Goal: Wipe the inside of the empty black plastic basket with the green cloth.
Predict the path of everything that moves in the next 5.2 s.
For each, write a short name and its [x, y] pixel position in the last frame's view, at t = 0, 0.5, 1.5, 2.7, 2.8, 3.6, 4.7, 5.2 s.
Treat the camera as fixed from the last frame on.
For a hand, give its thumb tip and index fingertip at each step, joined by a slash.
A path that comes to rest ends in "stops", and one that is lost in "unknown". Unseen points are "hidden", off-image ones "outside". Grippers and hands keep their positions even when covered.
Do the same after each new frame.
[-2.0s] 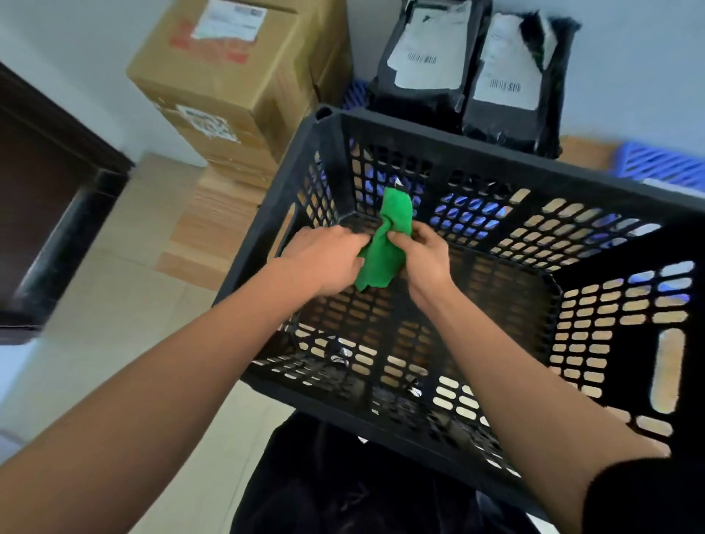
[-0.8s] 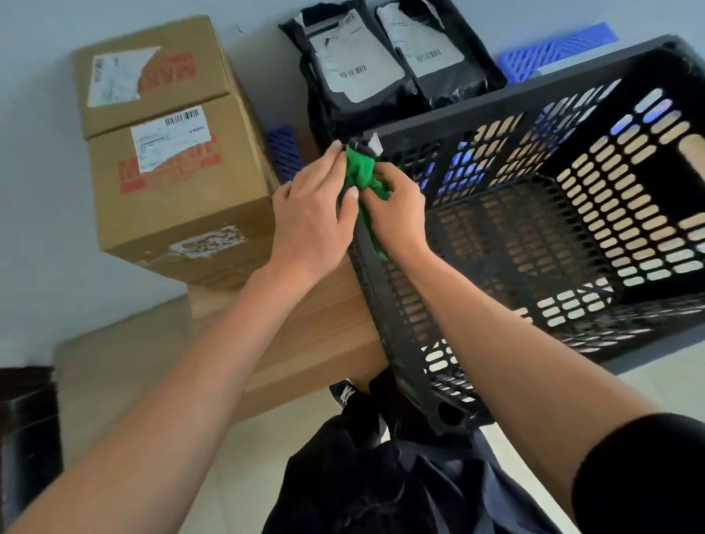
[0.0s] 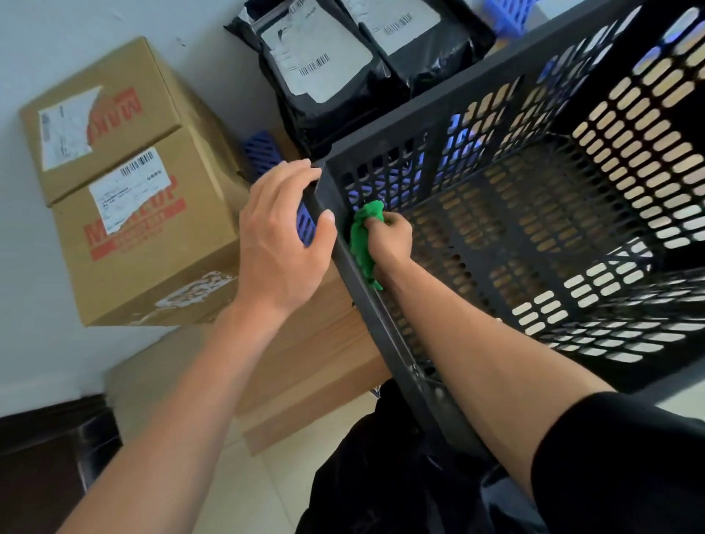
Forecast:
green cloth: [365, 237] [384, 153] [374, 219] [399, 183] [410, 172] [391, 207] [394, 203] [472, 122]
left hand: [322, 209]/[313, 172] [325, 183]/[339, 120] [318, 184]/[338, 122] [380, 140]/[399, 85] [379, 143]/[399, 85] [369, 150]/[394, 87] stops
right hand: [366, 220]/[370, 217] [389, 155]/[407, 130] [381, 204]/[395, 192] [361, 187]/[381, 181] [381, 188]/[396, 171] [386, 217]/[394, 201] [393, 209]/[406, 195] [491, 126]/[493, 101]

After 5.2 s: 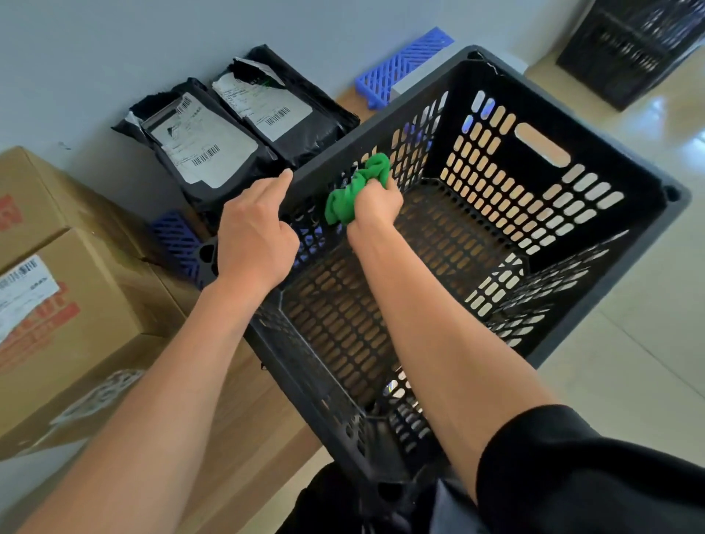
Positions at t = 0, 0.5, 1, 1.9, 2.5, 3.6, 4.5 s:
green cloth: [355, 187] [408, 138] [394, 183] [424, 123] [432, 174] [463, 157] [478, 155]
left hand: [267, 223]/[279, 170] [295, 197]/[304, 152] [328, 173]/[346, 126] [329, 176]/[346, 126] [384, 181]/[394, 145] [439, 144]/[439, 130] [473, 155]/[484, 148]
right hand: [369, 189]/[368, 168] [426, 137]/[427, 125] [387, 189]/[395, 177] [441, 115]/[431, 107] [441, 165]/[430, 144] [530, 95]/[501, 83] [533, 87]/[512, 67]

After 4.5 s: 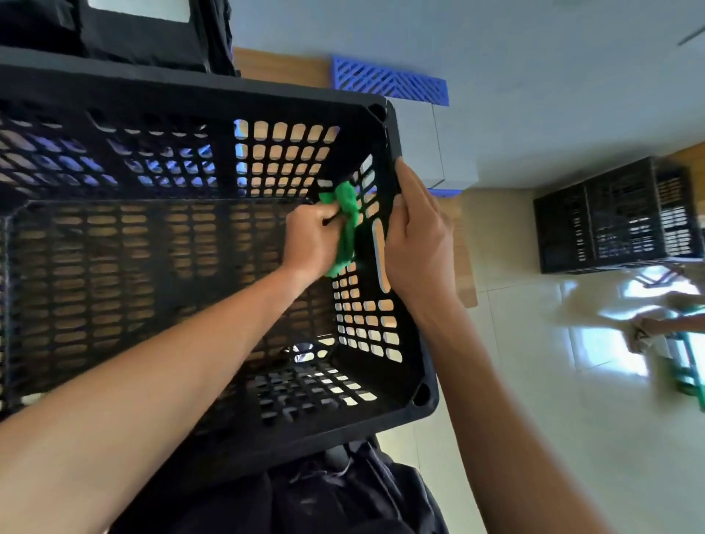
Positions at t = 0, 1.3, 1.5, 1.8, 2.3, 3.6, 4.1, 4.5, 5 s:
green cloth: [345, 224] [326, 209] [344, 201] [343, 213] [332, 238] [383, 280] [333, 315] [346, 338] [359, 341]
left hand: [340, 219]/[354, 222] [334, 221]/[341, 217] [342, 216]/[337, 191] [346, 240]/[356, 224] [323, 258]/[343, 257] [391, 316]/[410, 289] [316, 336]/[349, 318] [364, 315]/[360, 312] [376, 321]/[383, 297]
right hand: [404, 201]/[405, 163] [413, 204]/[412, 166] [413, 203]/[411, 164] [414, 202]/[411, 163] [413, 201]/[411, 162] [423, 239]/[400, 234] [429, 235]/[404, 249] [428, 234]/[417, 262] [427, 242]/[432, 276]

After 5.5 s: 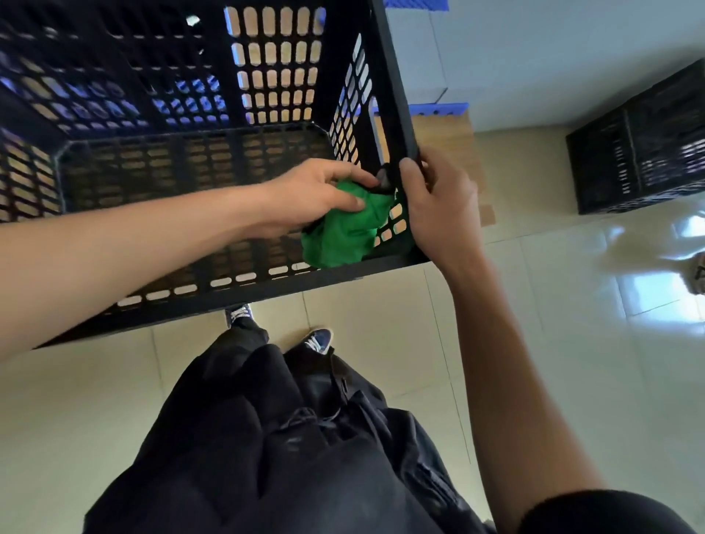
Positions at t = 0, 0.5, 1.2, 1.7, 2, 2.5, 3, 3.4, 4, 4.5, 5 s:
green cloth: [346, 227] [332, 238] [336, 259] [353, 258] [287, 255] [326, 264] [286, 279] [310, 264] [320, 265] [361, 240] [294, 247]
left hand: [360, 206]/[378, 186] [336, 219]/[368, 193] [324, 260]/[343, 262] [359, 250]/[378, 252] [323, 249]/[295, 269] [320, 264]/[349, 251] [317, 263]/[325, 269] [326, 257]/[333, 258] [336, 258]/[342, 261] [375, 240]/[387, 234] [333, 230]/[354, 223]
right hand: [410, 163]/[401, 179] [412, 171]/[413, 159] [415, 173]/[412, 164] [415, 176]/[406, 175] [414, 174]/[411, 169] [414, 174]/[411, 166] [412, 173]/[408, 172] [419, 173]/[416, 179] [420, 172]/[418, 175] [417, 173]/[418, 175] [413, 174]/[412, 158]

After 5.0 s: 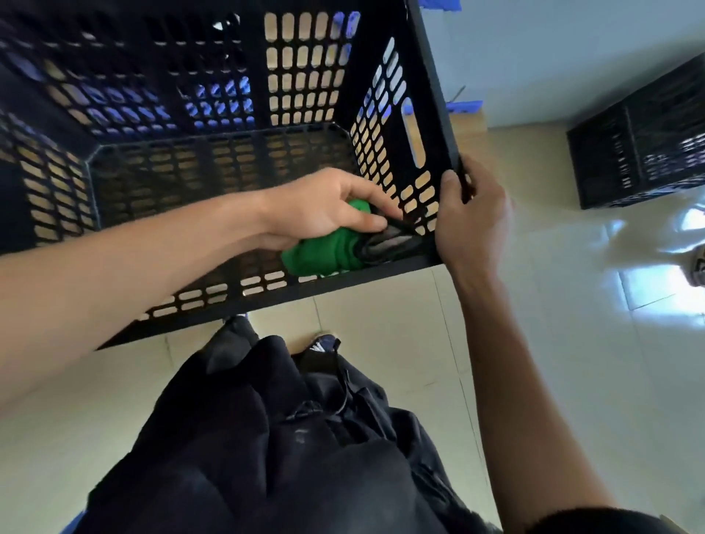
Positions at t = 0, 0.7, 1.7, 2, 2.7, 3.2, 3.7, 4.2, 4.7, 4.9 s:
green cloth: [339, 244] [250, 196] [254, 267] [255, 278] [223, 284] [215, 302] [249, 289] [236, 296] [241, 295] [211, 294]
left hand: [378, 227]/[396, 221] [298, 171]/[220, 79] [141, 256]/[147, 236] [100, 274]/[127, 233] [103, 273]/[134, 244] [96, 266]/[134, 242] [92, 270]/[139, 244] [98, 270]/[143, 255] [94, 271]/[136, 254] [89, 272]/[104, 237]
right hand: [452, 172]/[447, 157] [290, 203]/[255, 120] [265, 262]/[246, 251] [234, 259]/[242, 288] [247, 278]/[188, 285] [257, 282]/[218, 304] [271, 273]/[234, 301] [273, 282]/[228, 301] [261, 284]/[223, 292] [210, 287]/[163, 288]

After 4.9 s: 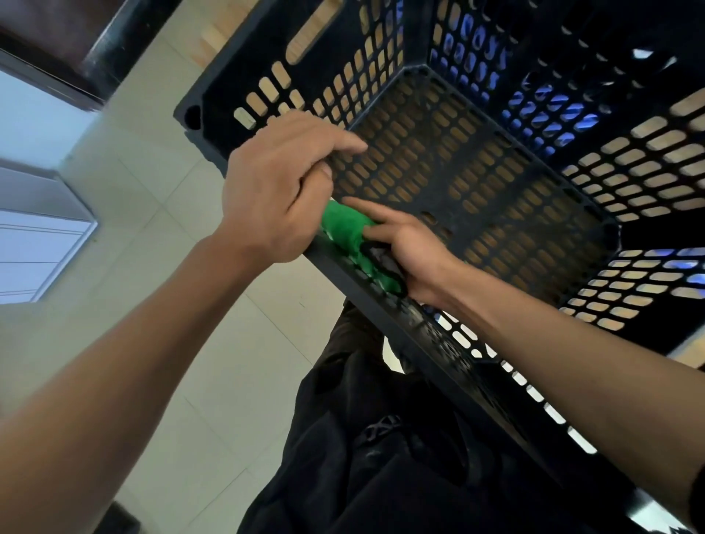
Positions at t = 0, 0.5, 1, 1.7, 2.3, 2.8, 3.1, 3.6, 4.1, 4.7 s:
green cloth: [358, 240] [343, 214] [278, 178] [306, 191] [297, 181] [295, 181] [302, 187] [271, 159] [287, 161] [290, 168]
left hand: [312, 157]/[348, 142] [251, 121]/[284, 96] [222, 114]/[223, 61] [261, 132]/[252, 71] [265, 140]/[236, 54] [258, 133]/[239, 60] [255, 133]/[242, 64] [255, 143]/[225, 54] [250, 136]/[228, 53] [252, 135]/[245, 62]
right hand: [363, 235]/[340, 202] [352, 190]/[331, 173] [280, 171]/[259, 141] [329, 209]/[298, 200] [313, 182]/[266, 154] [311, 196]/[282, 173] [322, 198]/[299, 182] [297, 179]/[262, 151] [297, 176]/[282, 179] [305, 179]/[287, 184]

